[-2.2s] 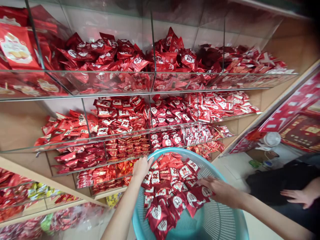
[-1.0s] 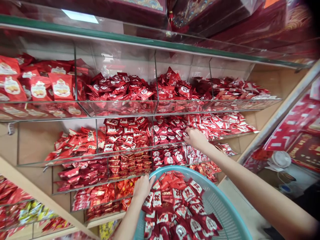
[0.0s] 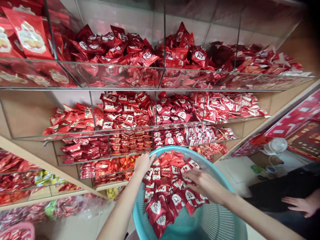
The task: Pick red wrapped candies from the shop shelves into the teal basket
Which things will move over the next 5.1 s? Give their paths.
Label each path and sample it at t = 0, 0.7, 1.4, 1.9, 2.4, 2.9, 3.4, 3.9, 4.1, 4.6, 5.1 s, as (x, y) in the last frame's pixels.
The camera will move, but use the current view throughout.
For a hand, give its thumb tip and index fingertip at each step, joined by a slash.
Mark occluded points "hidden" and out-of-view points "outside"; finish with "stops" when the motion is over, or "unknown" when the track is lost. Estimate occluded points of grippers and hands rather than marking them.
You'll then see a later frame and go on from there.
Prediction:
teal plastic basket: (189, 202) (188, 200) (186, 190) (186, 191) (187, 197) (187, 199) (185, 195) (185, 188) stops
dark red wrapped candy: (186, 173) (175, 200) (176, 199) (176, 199) (176, 199) (176, 199) hidden hidden hidden hidden hidden
dark red wrapped candy: hidden hidden (182, 115) (181, 114) (185, 124) (189, 192) (184, 194) stops
right hand: (188, 184)/(181, 177) (177, 204)/(173, 199) (184, 117)/(183, 113) (182, 118)/(182, 111) (187, 130)/(187, 120) (195, 195)/(186, 188) (191, 201)/(179, 187) (189, 158)/(184, 154) (182, 122)/(182, 118) (170, 119)/(178, 112) (177, 114)/(183, 118)

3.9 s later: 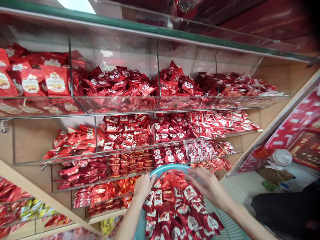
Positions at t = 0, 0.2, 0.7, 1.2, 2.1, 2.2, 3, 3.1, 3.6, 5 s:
teal plastic basket: (191, 215) (192, 212) (191, 209) (192, 212) (198, 231) (198, 231) (195, 222) (195, 220) (192, 216) (198, 224)
dark red wrapped candy: hidden hidden (174, 131) (178, 131) (212, 220) (212, 220) (210, 220) (207, 223) stops
dark red wrapped candy: hidden hidden hidden hidden hidden hidden hidden hidden (165, 132) (178, 169)
right hand: (192, 178)/(186, 173) (181, 140)/(181, 137) (170, 137)/(177, 130) (176, 133)/(182, 136) (217, 222)/(211, 218) (218, 221)/(211, 219) (213, 218)/(205, 213) (208, 208)/(199, 199) (163, 136)/(168, 129) (180, 172)/(177, 164)

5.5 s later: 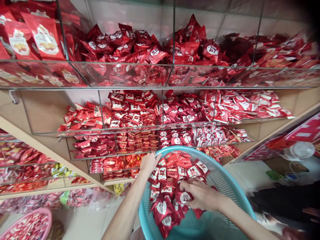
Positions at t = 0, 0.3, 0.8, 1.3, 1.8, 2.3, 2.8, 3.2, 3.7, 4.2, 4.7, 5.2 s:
teal plastic basket: (198, 200) (198, 200) (198, 200) (197, 196) (194, 189) (192, 186) (193, 188) (193, 188) (196, 194) (198, 200) stops
dark red wrapped candy: hidden hidden hidden hidden hidden hidden hidden (191, 113) (195, 113) (197, 115) (205, 169) (210, 189)
right hand: (190, 203)/(184, 195) (195, 206)/(187, 200) (188, 203)/(180, 198) (186, 205)/(176, 198) (194, 150)/(191, 148) (195, 117)/(197, 115) (185, 116)/(196, 111) (187, 117)/(195, 110) (194, 117)/(200, 117) (192, 121)/(199, 120) (208, 174)/(208, 170) (213, 193)/(209, 188)

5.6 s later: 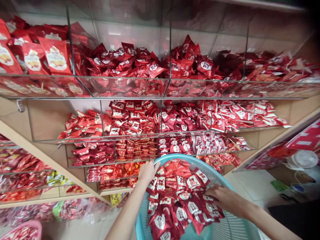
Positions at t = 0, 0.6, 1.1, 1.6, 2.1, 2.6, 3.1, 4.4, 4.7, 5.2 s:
teal plastic basket: (196, 207) (194, 200) (193, 196) (195, 203) (197, 212) (196, 211) (196, 211) (195, 204) stops
dark red wrapped candy: hidden hidden (172, 123) (187, 118) (204, 186) (201, 196) (197, 202) (194, 208) stops
right hand: (216, 201)/(206, 199) (186, 133)/(184, 133) (172, 126)/(173, 130) (191, 112)/(191, 115) (197, 176)/(198, 181) (201, 205)/(195, 189) (205, 207)/(191, 199) (193, 170)/(189, 164) (170, 127)/(174, 132) (164, 129)/(171, 132)

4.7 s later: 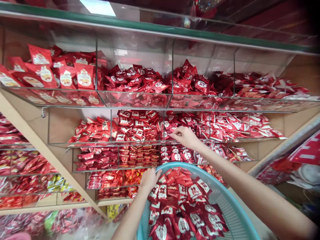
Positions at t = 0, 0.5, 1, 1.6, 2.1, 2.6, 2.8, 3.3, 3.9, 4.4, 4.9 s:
teal plastic basket: (197, 213) (197, 213) (201, 224) (200, 226) (200, 225) (200, 224) (200, 223) (198, 218) (197, 212) (196, 210) (198, 214)
dark red wrapped candy: (171, 133) (167, 133) (173, 127) (192, 203) (185, 214) (186, 211) (187, 206) stops
right hand: (171, 135)/(175, 140) (166, 136)/(172, 140) (180, 130)/(181, 133) (201, 197)/(204, 203) (191, 204)/(193, 208) (191, 200)/(191, 201) (193, 197)/(193, 199) (189, 194)/(194, 201) (180, 137)/(179, 137) (178, 139)/(177, 139) (185, 129)/(184, 131)

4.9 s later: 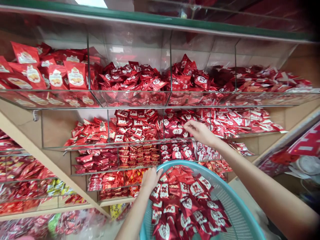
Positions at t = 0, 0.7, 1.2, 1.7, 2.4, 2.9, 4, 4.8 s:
teal plastic basket: (201, 211) (202, 222) (198, 215) (198, 207) (197, 211) (198, 218) (198, 220) (198, 221)
dark red wrapped candy: (177, 131) (208, 197) (207, 201) (210, 198) (210, 198) (210, 198) (210, 198) hidden
dark red wrapped candy: hidden hidden hidden hidden (212, 121) (201, 166) (223, 191) (214, 203)
right hand: (185, 127)/(184, 129) (215, 188)/(214, 192) (215, 192)/(215, 198) (205, 138)/(206, 139) (211, 122)/(213, 123) (210, 167)/(206, 167) (231, 194)/(227, 195) (217, 199)/(217, 204)

